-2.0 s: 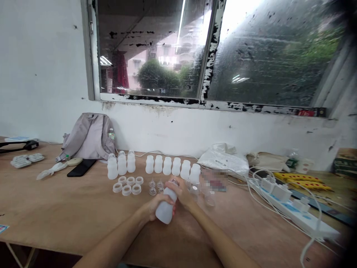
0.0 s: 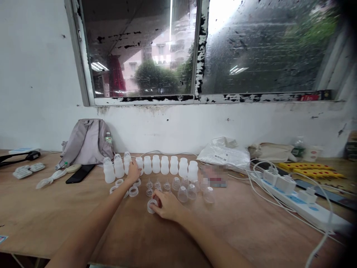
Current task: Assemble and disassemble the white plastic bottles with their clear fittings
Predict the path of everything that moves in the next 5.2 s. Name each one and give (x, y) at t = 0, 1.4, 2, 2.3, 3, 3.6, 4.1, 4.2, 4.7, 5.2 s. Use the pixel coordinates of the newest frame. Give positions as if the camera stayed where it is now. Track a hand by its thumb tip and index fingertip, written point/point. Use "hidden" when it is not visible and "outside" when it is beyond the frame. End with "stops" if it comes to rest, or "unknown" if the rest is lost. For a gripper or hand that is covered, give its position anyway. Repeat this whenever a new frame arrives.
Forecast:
white plastic bottle: (128, 164) (128, 164) (129, 167) (129, 164) (142, 202) (156, 210) (158, 206) (146, 198) (146, 206) (159, 199)
translucent screw ring: (152, 206) (114, 203) stops
translucent screw ring: (127, 157) (127, 157) hidden hidden hidden (159, 205) (161, 201) (149, 193) (150, 192) (166, 190)
clear dome cap: (127, 154) (127, 154) hidden hidden (156, 196) (161, 202) (203, 177) (215, 173) (212, 195) (207, 196)
clear silicone nipple: hidden hidden hidden hidden hidden hidden (163, 198) (151, 189) (150, 186) hidden
left hand: (140, 169)/(138, 162) (116, 203)/(115, 195) (132, 158)/(130, 153) (134, 156)/(132, 151) (164, 209)/(160, 185) (155, 216)/(156, 208) (162, 212)/(160, 205) (153, 203)/(150, 194) (152, 208)/(152, 194) (166, 204)/(163, 191)
right hand: (153, 206)/(152, 201) (151, 202)/(150, 196) (156, 196)/(154, 194) (159, 190)/(155, 189) (160, 187)/(158, 194) (162, 193)/(162, 203) (208, 169)/(203, 177) (217, 168)/(218, 171) (210, 194)/(211, 189) (163, 185)/(164, 187)

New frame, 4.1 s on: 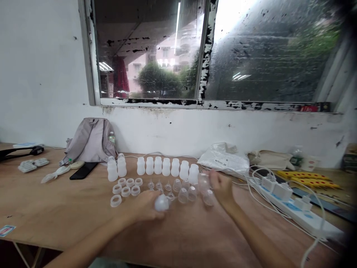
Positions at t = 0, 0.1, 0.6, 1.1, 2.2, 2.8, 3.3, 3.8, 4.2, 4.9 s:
white plastic bottle: (160, 205) (149, 197) (148, 205) (161, 198) (154, 208) (130, 166) stops
translucent screw ring: (163, 201) (152, 192) (151, 192) (167, 191) (168, 178) (167, 185) (162, 195) (158, 189) (149, 202) hidden
clear dome cap: (204, 179) (216, 176) (212, 198) (208, 198) stops
clear silicone nipple: (166, 198) (154, 189) (153, 185) hidden (172, 177) (171, 181) (163, 188) (161, 187) (152, 201) (163, 194)
left hand: (164, 210)/(162, 204) (155, 202)/(153, 194) (155, 207)/(155, 194) (168, 203)/(165, 192) (162, 188)/(168, 199) (133, 165)/(130, 157) (136, 166)/(131, 158) (159, 196)/(157, 183) (151, 208)/(150, 199) (140, 210)/(141, 208)
right hand: (210, 172)/(204, 179) (218, 171)/(218, 174) (210, 197)/(210, 192) (166, 185)/(167, 188) (174, 172)/(176, 174) (170, 176)/(172, 179) (161, 185)/(163, 189) (162, 183)/(165, 186) (154, 203)/(152, 200) (162, 199)/(158, 195)

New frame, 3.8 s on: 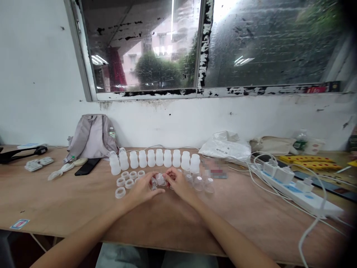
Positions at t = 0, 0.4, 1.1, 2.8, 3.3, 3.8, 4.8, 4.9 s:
white plastic bottle: (124, 161) (124, 161) (124, 161) (124, 161) (121, 161) (126, 142) (164, 212) (161, 214)
translucent screw ring: (160, 180) (152, 192) hidden (126, 193) stops
translucent screw ring: (123, 153) (123, 153) (123, 153) (123, 153) (122, 154) (133, 163) (169, 192) (167, 194)
clear dome cap: (122, 150) (122, 150) (122, 150) (122, 150) (122, 150) (136, 136) (185, 166) (200, 157)
clear silicone nipple: (162, 178) (155, 192) (165, 185) (165, 189) stops
left hand: (161, 187)/(159, 174) (154, 198)/(152, 190) (144, 200)/(145, 199) (126, 189)/(125, 186) (125, 151)/(120, 150) (138, 140)/(136, 132) (173, 198)/(173, 196) (171, 201)/(171, 198)
right hand: (164, 174)/(166, 177) (157, 193)/(155, 190) (164, 189)/(160, 186) (173, 183)/(171, 176) (173, 187)/(169, 182) (170, 182)/(170, 185) (188, 157)/(188, 167) (202, 150)/(200, 159)

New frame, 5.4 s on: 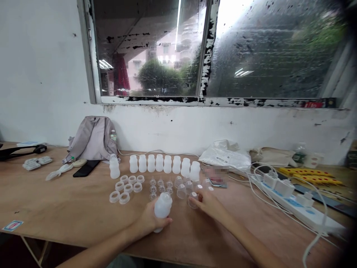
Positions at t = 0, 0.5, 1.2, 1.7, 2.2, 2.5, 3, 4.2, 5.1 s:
white plastic bottle: (161, 214) (164, 206) (153, 218) (148, 213) (149, 205) (145, 206) (144, 187) (125, 166) (121, 166)
translucent screw ring: (166, 199) (170, 197) (162, 193) (158, 192) (159, 190) (158, 185) (162, 181) (157, 191) (146, 205)
clear dome cap: (194, 200) (190, 201) (185, 203) stops
clear silicone nipple: (168, 193) (167, 190) (165, 185) (162, 186) (162, 185) (162, 181) (166, 178) (161, 188) (162, 194)
left hand: (171, 218)/(167, 207) (169, 212)/(168, 203) (164, 215)/(165, 202) (157, 196)/(162, 199) (161, 201)/(157, 199) (155, 189)/(159, 193) (149, 181)/(150, 169) (128, 164)/(127, 154) (147, 211)/(149, 202)
right hand: (191, 197)/(194, 200) (167, 198)/(169, 194) (169, 185)/(169, 182) (164, 180)/(166, 186) (158, 181)/(162, 186) (162, 185)/(161, 182) (167, 178)/(166, 175) (160, 189)/(160, 186) (165, 195)/(158, 194)

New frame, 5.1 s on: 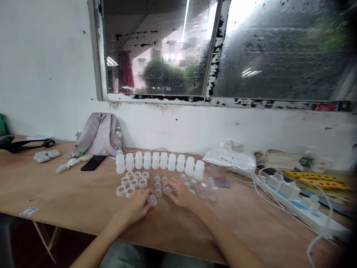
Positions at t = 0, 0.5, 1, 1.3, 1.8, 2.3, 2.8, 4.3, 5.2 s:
white plastic bottle: (120, 165) (120, 165) (120, 164) (141, 162) (165, 194) (156, 210) (162, 195) (158, 190) (120, 164)
translucent screw ring: (152, 199) (144, 198) stops
translucent screw ring: (120, 156) (120, 156) (120, 156) (145, 155) (175, 186) (170, 198) (168, 182) (166, 176) (165, 171)
clear dome cap: (119, 153) (119, 153) (119, 152) (147, 152) (179, 184) (195, 170) (201, 196) stops
clear silicone nipple: (168, 190) (178, 191) (178, 196) stops
clear silicone nipple: hidden hidden hidden hidden hidden (178, 195) (174, 177) (171, 171) (169, 170)
left hand: (153, 205)/(154, 197) (143, 191)/(141, 179) (125, 162)/(121, 161) (145, 165)/(141, 155) (172, 201)/(172, 192) (162, 201)/(172, 207) (168, 195)/(172, 188) (160, 178)/(170, 187) (124, 161)/(112, 154)
right hand: (171, 191)/(164, 190) (178, 191)/(178, 190) (170, 186)/(171, 183) (179, 175)/(176, 166) (177, 176)/(182, 186) (201, 164)/(200, 171) (200, 191)/(201, 187) (170, 166)/(171, 171) (170, 168)/(169, 169)

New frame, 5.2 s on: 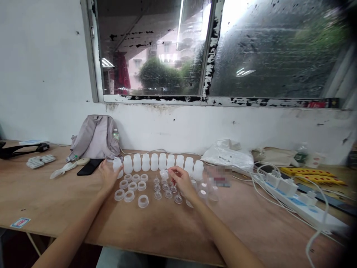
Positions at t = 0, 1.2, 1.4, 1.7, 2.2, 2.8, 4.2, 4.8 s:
translucent screw ring: (143, 201) (143, 201) (143, 201) (143, 201) (143, 202) (145, 203) (162, 195) (173, 187)
translucent screw ring: (164, 174) (139, 184) (118, 182) (115, 185) stops
clear silicone nipple: (168, 172) (165, 181) (169, 192) (168, 201) (165, 204) (162, 208) (165, 189) (173, 185)
left hand: (122, 164)/(109, 158) (145, 187)/(144, 179) (123, 183)/(119, 178) (117, 185)/(114, 178) (142, 207)/(146, 202) (144, 210)/(146, 203) (165, 188)/(163, 191) (172, 191)/(173, 186)
right hand: (169, 170)/(168, 172) (165, 184)/(163, 180) (170, 198)/(166, 194) (170, 199)/(165, 197) (163, 212)/(162, 214) (162, 211)/(161, 206) (170, 201)/(165, 194) (177, 188)/(176, 186)

